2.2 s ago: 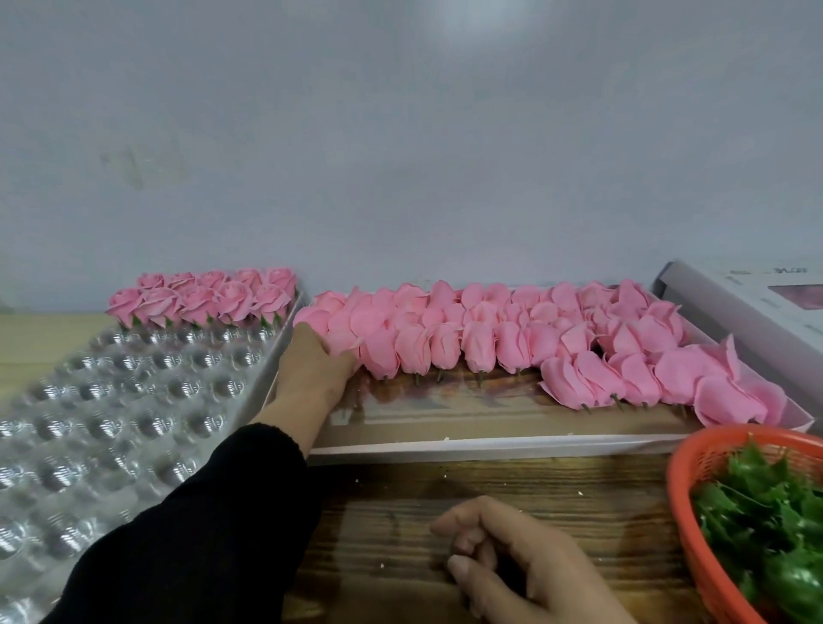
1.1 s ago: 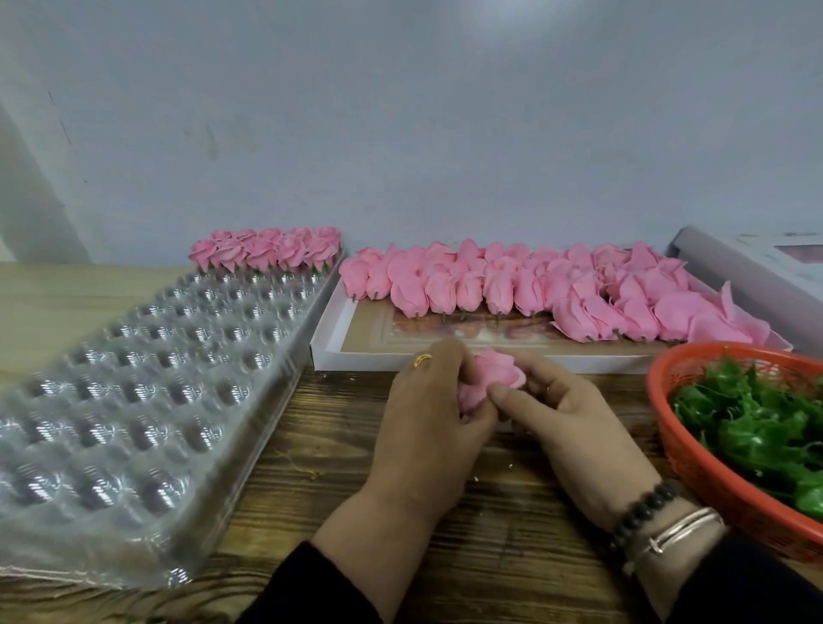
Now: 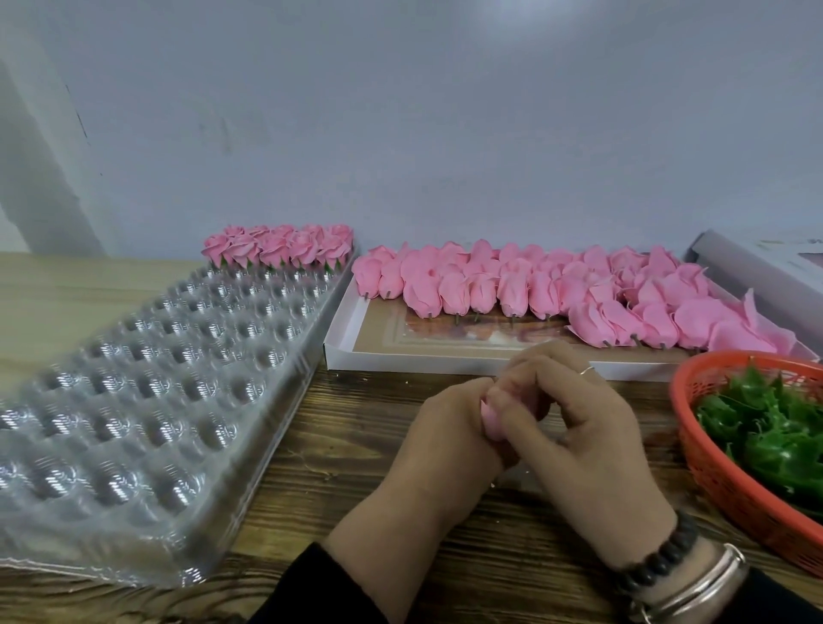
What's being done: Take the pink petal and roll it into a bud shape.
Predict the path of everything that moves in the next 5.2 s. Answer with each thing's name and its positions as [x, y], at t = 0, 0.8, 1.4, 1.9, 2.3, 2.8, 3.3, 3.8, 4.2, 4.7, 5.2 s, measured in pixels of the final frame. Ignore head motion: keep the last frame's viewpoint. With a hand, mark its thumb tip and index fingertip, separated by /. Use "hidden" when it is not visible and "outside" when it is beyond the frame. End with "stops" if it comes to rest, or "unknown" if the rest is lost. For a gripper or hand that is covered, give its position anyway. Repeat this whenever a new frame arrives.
pink foam rose bud: [492, 417] [458, 373] [444, 369] [494, 406] [494, 419] [500, 417] [440, 365] [439, 373] [465, 383] [478, 392] [489, 422]
left hand: [530, 424]/[530, 406] [520, 366]/[512, 376] [523, 370]/[507, 385] [530, 449]/[540, 421] [540, 461]/[543, 435] [545, 455]/[547, 441] [508, 354]/[508, 348] [520, 376]/[512, 384] [489, 386]/[465, 401] [494, 397]/[483, 415] [510, 482]/[485, 357]
right hand: [484, 398]/[486, 406] [465, 422]/[464, 430] [471, 410]/[473, 396] [470, 422]/[457, 396] [485, 398]/[481, 406] [472, 398]/[484, 413] [458, 433]/[475, 381] [478, 403]/[473, 376] [489, 401]/[472, 392] [496, 414]/[494, 395] [471, 453]/[450, 403]

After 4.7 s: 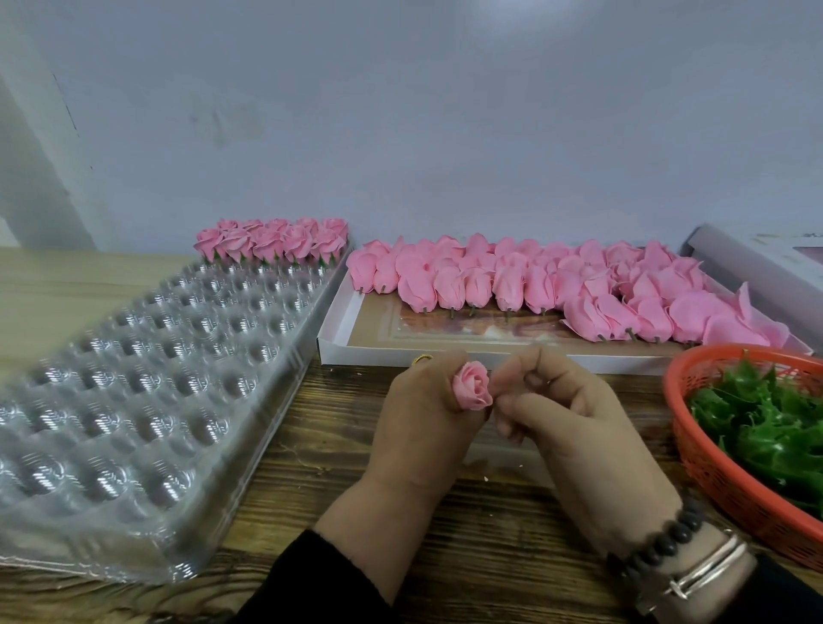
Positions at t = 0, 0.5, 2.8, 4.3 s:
pink foam rose bud: [472, 386] [482, 415] [489, 401] [480, 398]
left hand: [488, 391]/[476, 409] [503, 476]/[479, 351] unknown
right hand: [490, 408]/[488, 389] [464, 446]/[443, 397] [495, 388]/[500, 381] [479, 411]/[482, 400]

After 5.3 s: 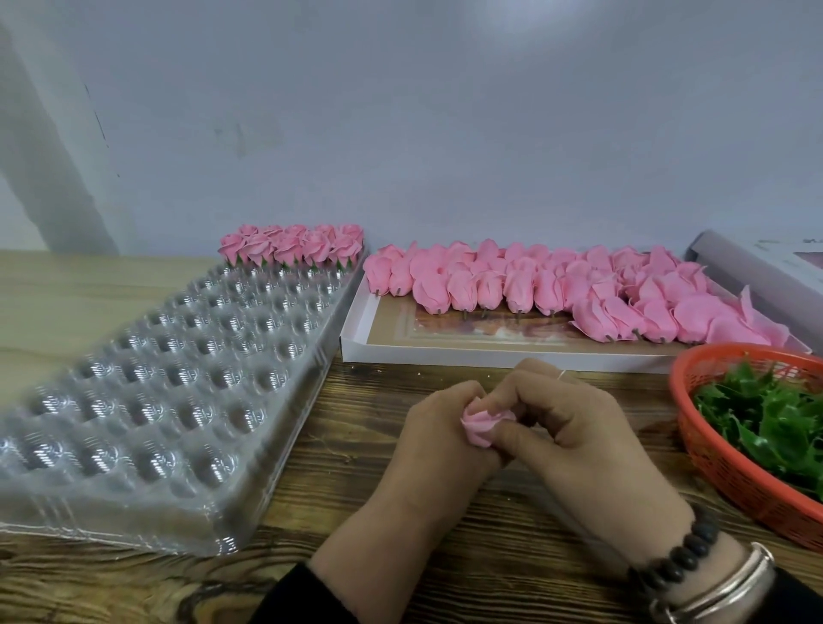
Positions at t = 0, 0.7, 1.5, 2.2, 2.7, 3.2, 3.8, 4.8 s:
pink foam rose bud: [485, 423] [428, 385] [437, 375] [490, 402] [477, 420] [505, 421] [504, 414] [496, 409]
left hand: [512, 433]/[503, 432] [486, 358]/[504, 357] [509, 377]/[500, 384] [523, 449]/[490, 375] [512, 440]/[509, 426] [547, 441]/[550, 436] [528, 424]/[546, 438] [519, 408]/[534, 421]
right hand: [463, 431]/[465, 432] [442, 433]/[465, 394] [463, 413]/[463, 384] [489, 401]/[498, 394] [458, 426]/[463, 429] [522, 350]/[484, 349] [449, 433]/[441, 385] [447, 423]/[440, 374]

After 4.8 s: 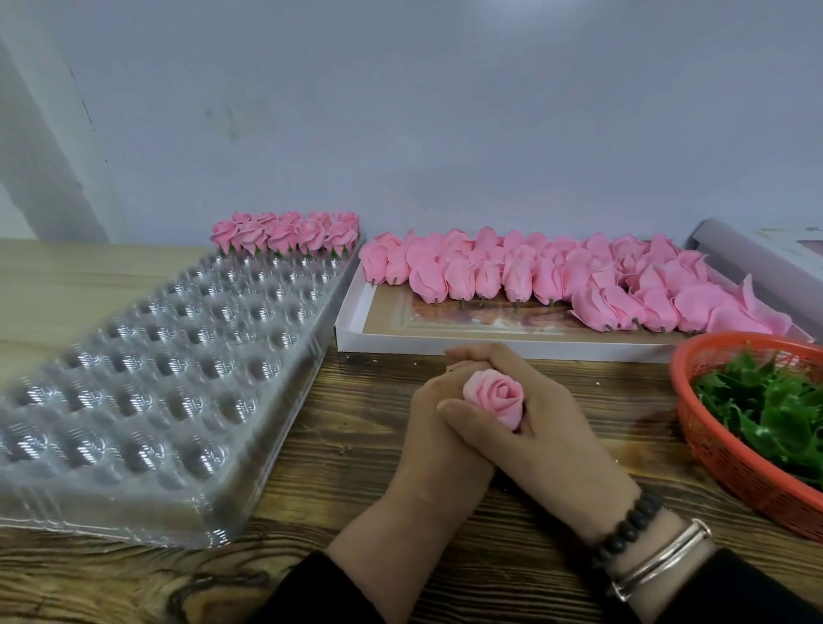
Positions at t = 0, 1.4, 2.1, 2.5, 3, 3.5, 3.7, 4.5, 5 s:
pink foam rose bud: [494, 399] hidden hidden hidden [513, 412] [482, 397] [470, 391] [423, 368] [430, 373]
left hand: [517, 398]/[533, 411] [515, 391]/[536, 379] [536, 395]/[553, 424] [531, 409]/[550, 400] [542, 408]/[545, 421] [515, 414]/[525, 371] [530, 417]/[555, 398] [482, 343]/[493, 358] [484, 342]/[490, 352]
right hand: [444, 413]/[436, 363] [479, 371]/[434, 362] [468, 375]/[446, 351] [468, 391]/[423, 389] [526, 346]/[472, 330] [466, 397]/[417, 397] [463, 389]/[421, 360] [448, 424]/[460, 389] [447, 412]/[458, 390]

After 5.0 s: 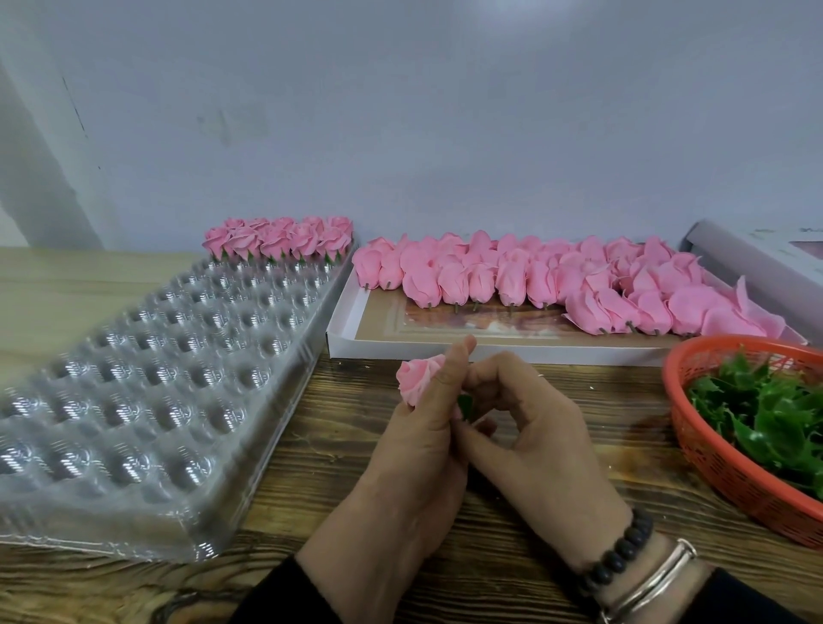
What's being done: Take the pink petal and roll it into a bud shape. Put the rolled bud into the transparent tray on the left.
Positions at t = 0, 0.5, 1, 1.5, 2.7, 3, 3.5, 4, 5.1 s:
pink foam rose bud: [420, 380] [443, 374] [461, 365] [447, 372] hidden hidden hidden hidden [205, 251]
green plastic calyx: [464, 407] hidden hidden hidden hidden hidden hidden hidden [203, 266]
left hand: [474, 348]/[482, 357] [497, 368]/[511, 356] [509, 384]/[459, 346] [485, 381]/[450, 335] unknown
right hand: [438, 420]/[447, 397] [444, 417]/[473, 396] [459, 406]/[491, 387] [455, 420]/[471, 383] unknown

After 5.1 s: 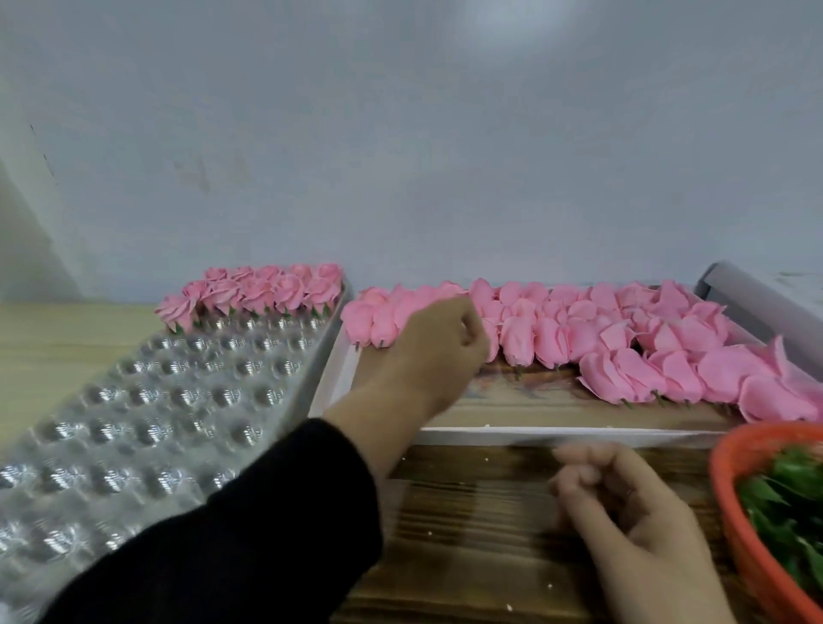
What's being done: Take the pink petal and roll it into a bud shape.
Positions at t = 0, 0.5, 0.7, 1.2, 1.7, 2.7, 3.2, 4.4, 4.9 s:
pink foam rose bud: [604, 378] [604, 378] [619, 379] [552, 357] [500, 500] [497, 538] [443, 496] [445, 534] [463, 509]
left hand: [481, 333]/[480, 341] [609, 361]/[566, 354] [613, 364]/[557, 329] [539, 349]/[505, 340] [527, 521]/[467, 457] [542, 546]/[558, 561] [525, 511]/[526, 460] [535, 514]/[524, 511] [504, 522]/[473, 424]

